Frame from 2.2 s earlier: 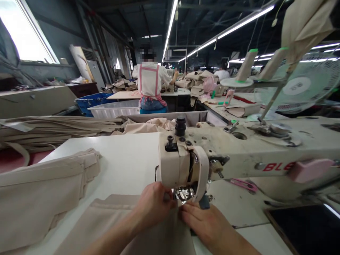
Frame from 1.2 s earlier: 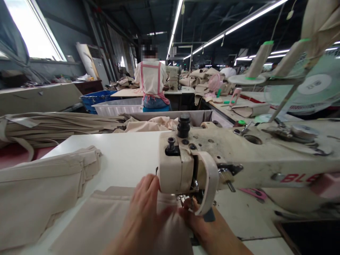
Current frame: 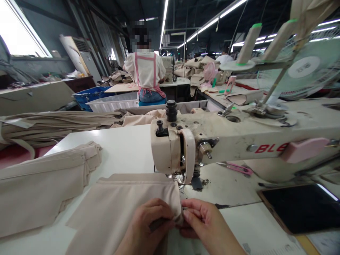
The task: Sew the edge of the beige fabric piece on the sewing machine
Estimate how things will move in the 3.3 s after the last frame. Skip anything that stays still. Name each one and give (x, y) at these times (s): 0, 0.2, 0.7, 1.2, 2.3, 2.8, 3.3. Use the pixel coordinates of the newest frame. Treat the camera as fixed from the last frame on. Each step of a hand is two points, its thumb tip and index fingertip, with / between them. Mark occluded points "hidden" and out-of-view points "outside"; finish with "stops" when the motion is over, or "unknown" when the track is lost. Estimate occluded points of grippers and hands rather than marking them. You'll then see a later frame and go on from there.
beige fabric piece: (126, 217) (126, 217) (127, 217) (128, 217) (131, 186) (127, 217) (153, 218)
left hand: (174, 220)/(175, 225) (170, 213)/(170, 222) (180, 236)/(183, 226) (180, 234)/(185, 225) unknown
right hand: (177, 212)/(174, 207) (172, 221)/(173, 219) (173, 228)/(178, 242) (182, 232)/(179, 231) (182, 200)/(171, 196) (191, 216)/(182, 195) (178, 204)/(177, 202)

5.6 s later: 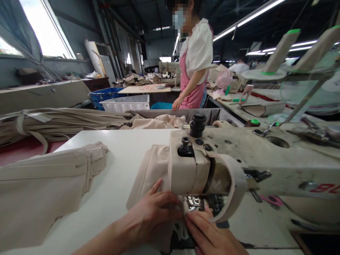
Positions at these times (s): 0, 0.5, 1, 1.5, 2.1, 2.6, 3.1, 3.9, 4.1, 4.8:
beige fabric piece: (157, 193) (157, 176) (139, 223) (139, 219) (139, 218) (137, 214) (136, 206) (137, 204) (138, 198) (138, 198)
left hand: (172, 219)/(183, 221) (164, 187)/(166, 195) (162, 244)/(182, 229) (192, 216)/(192, 219) (182, 207)/(182, 211) (179, 198)/(179, 207) (182, 203)/(180, 199) (185, 218)/(190, 224) (183, 215)/(190, 218) (180, 212)/(187, 219)
right hand: (201, 237)/(185, 223) (205, 248)/(186, 227) unknown

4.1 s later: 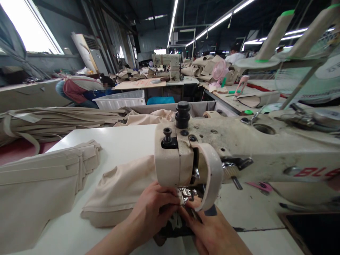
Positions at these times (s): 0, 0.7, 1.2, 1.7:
right hand: (201, 229)/(178, 209) (204, 226)/(182, 207) (210, 224)/(186, 205) (203, 220)/(181, 203)

